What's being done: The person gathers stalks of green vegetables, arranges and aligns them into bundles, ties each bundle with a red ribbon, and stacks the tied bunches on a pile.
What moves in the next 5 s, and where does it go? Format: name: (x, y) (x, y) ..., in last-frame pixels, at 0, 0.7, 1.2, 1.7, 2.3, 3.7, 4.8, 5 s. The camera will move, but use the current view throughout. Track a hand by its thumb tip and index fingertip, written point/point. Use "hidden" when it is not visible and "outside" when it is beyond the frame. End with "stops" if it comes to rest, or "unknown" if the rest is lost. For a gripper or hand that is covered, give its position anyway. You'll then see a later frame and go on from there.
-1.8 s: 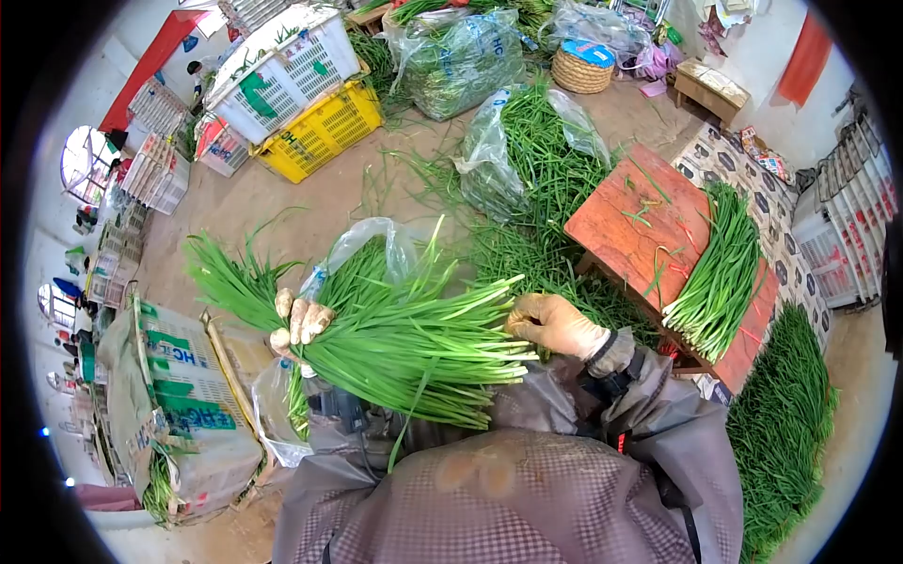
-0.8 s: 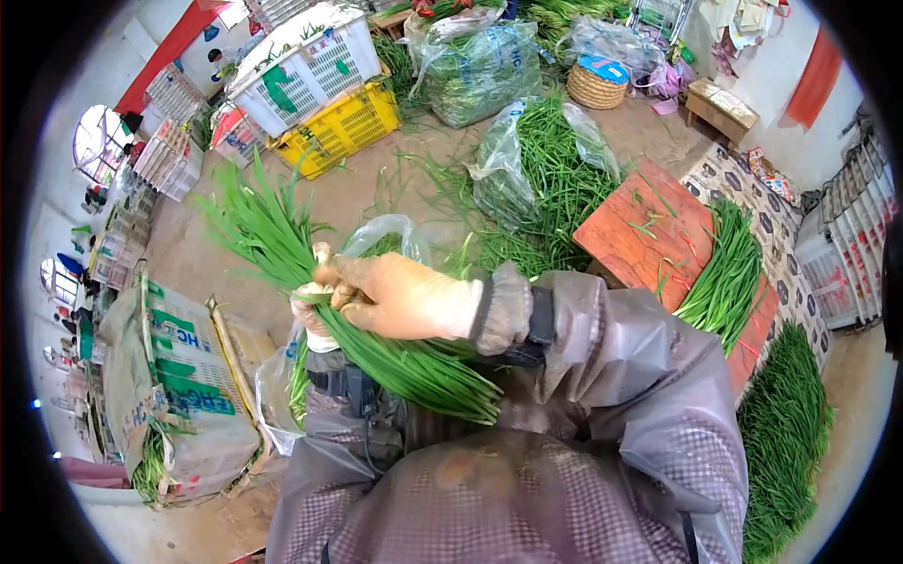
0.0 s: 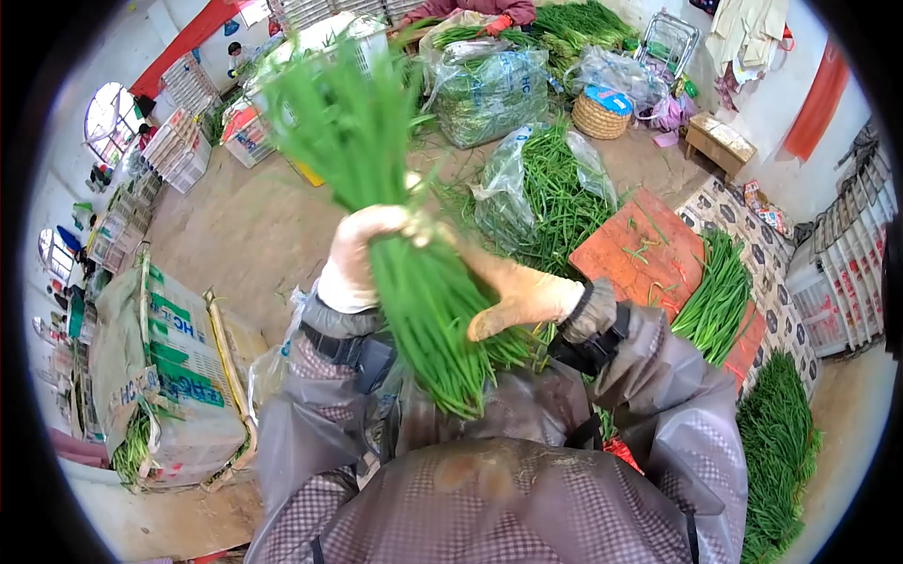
large bunch of green chives: (402, 254) (647, 254) (654, 240) (666, 250) (690, 257) (680, 264) (676, 247) (685, 248)
left hand: (395, 215)/(418, 179) (448, 94)/(476, 81) (589, 284)/(581, 250) (521, 249)/(523, 251) (573, 289)/(576, 265) (576, 274)/(579, 273) (546, 315)/(552, 327) (512, 324)/(515, 330)
right hand: (469, 339)/(444, 232) (680, 224)/(641, 181) (677, 225)/(651, 179) (707, 232)/(687, 201) (741, 244)/(722, 205) (731, 249)/(708, 210) (714, 231)/(698, 197) (728, 232)/(710, 195)

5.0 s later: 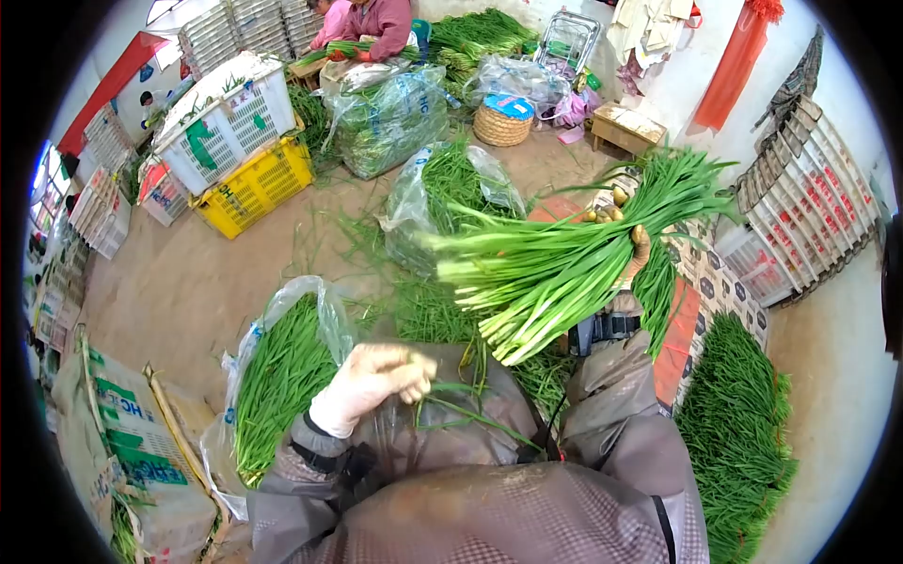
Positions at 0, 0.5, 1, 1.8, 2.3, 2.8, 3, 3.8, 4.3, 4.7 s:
large bunch of green chives: (593, 254) (574, 261) (584, 257) (601, 269) (479, 316) (458, 318) (461, 316) (462, 312) (432, 290) (435, 294)
left hand: (421, 370)/(427, 375) (493, 320)/(490, 309) (436, 317)/(426, 283) (358, 293)/(362, 282) (428, 305)/(489, 308) (456, 356)/(480, 332) (465, 362)/(484, 329) (467, 351)/(499, 322) (447, 347)/(474, 332) (443, 345)/(470, 329)
right hand: (637, 230)/(613, 194) (615, 235)/(584, 194) (634, 241)/(605, 195) (648, 242)/(613, 199) (481, 273)/(466, 276) (440, 329)/(460, 286) (446, 331)/(459, 276) (442, 325)/(492, 253) (444, 170)/(423, 143) (448, 158)/(447, 155)

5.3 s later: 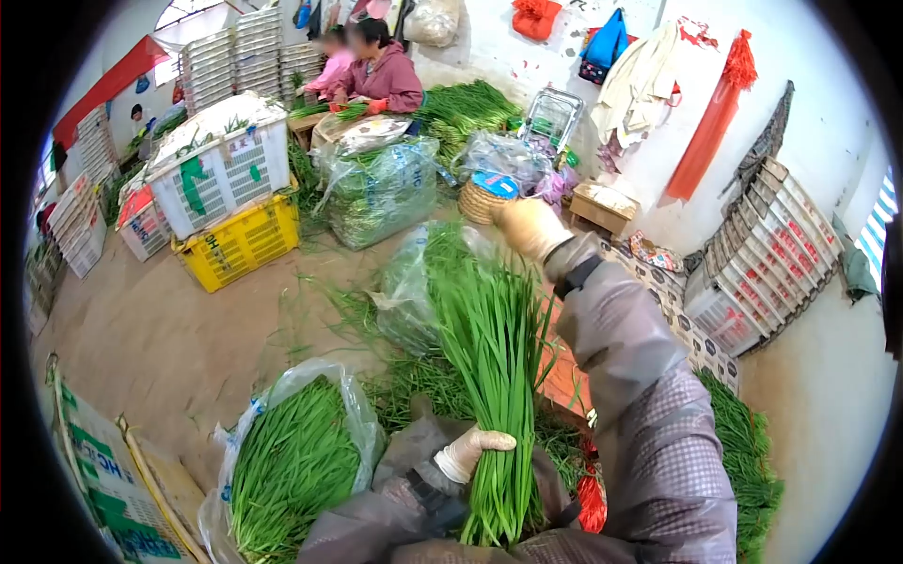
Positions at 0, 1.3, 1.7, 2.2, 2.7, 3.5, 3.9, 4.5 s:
large bunch of green chives: (499, 388) (500, 397) (545, 391) (648, 354) (731, 376) (732, 392) (703, 381) (645, 363)
left hand: (508, 441)/(525, 426) (506, 421)/(530, 405) (545, 395)/(566, 385) (646, 367)/(646, 366) (669, 416)/(663, 420) (534, 357)/(540, 342) (611, 381)/(609, 378) (647, 406)/(611, 373)
right hand: (507, 225)/(495, 216) (596, 343)/(589, 360) (555, 379)/(535, 383) (647, 356)/(634, 335) (762, 347)/(747, 336) (757, 379)/(742, 366) (718, 362)/(703, 357) (644, 349)/(646, 343)

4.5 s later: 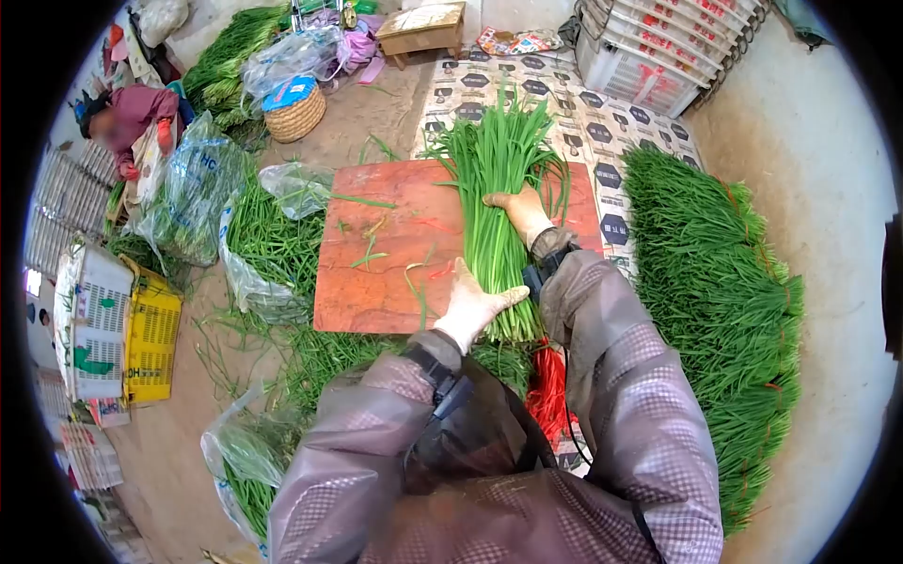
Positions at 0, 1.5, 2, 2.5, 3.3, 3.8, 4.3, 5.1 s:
left hand: (523, 292)/(453, 258) (504, 300)/(462, 255) stops
right hand: (487, 198)/(492, 183) (513, 298)/(519, 287) (555, 270)/(555, 258) (516, 303)/(519, 314) (531, 284)/(533, 291) (515, 314)/(520, 317) (563, 259)/(561, 252) (554, 276)/(556, 273)

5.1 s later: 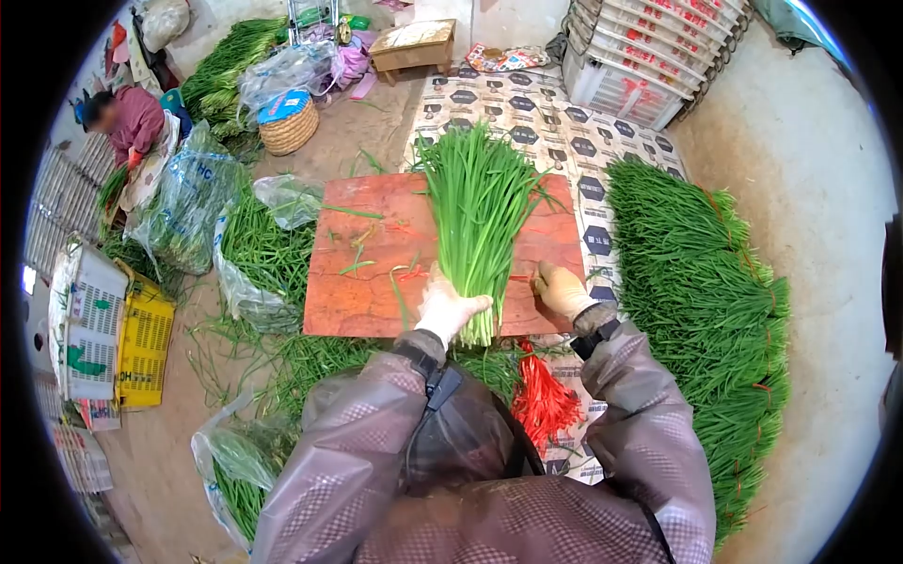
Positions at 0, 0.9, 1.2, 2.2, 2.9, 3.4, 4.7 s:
large bunch of green chives: (476, 235) (469, 224) (457, 228) (457, 226) (456, 227) (455, 227) (439, 233)
red ribbon: (519, 278) (404, 267) (411, 273) (411, 270) (412, 272) (412, 269) (374, 251)
left hand: (489, 302)/(429, 263) (444, 259)/(459, 249) (414, 287)/(409, 277) (399, 269)/(406, 270) (399, 271)/(405, 269) (400, 269)/(406, 269) (388, 312)/(379, 241)
right hand: (534, 282)/(536, 279) (430, 270)/(420, 263) (420, 266)/(424, 261) (419, 269)/(421, 264) (418, 267)/(420, 262) (417, 267)/(419, 262) (384, 255)/(383, 257)

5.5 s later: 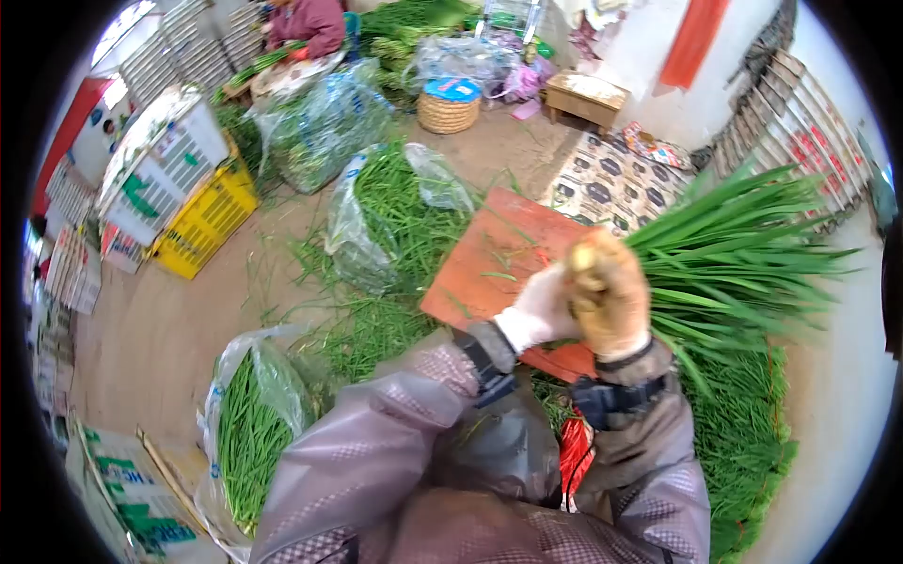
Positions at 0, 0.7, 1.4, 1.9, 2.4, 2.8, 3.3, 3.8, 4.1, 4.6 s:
large bunch of green chives: (663, 275) (618, 300) (582, 318) (572, 327) (570, 335) (575, 336) (580, 339) (581, 340) (578, 334) (572, 335)
red ribbon: hidden hidden hidden (506, 336) (506, 361) (509, 369) (508, 371) stops
left hand: (602, 316)/(604, 278) (553, 315)/(554, 284) (502, 337)/(506, 303) (503, 334)/(514, 289) (495, 347)/(517, 298) (495, 338)/(517, 299) stops
right hand: (596, 243)/(587, 247) (523, 241)/(514, 249) (516, 270)/(509, 274) (482, 374)/(480, 380) (604, 289)/(598, 274) (651, 351)/(654, 323) (701, 351)/(701, 357) (673, 339)/(671, 331) (674, 315)/(672, 317) (637, 357)/(637, 359)

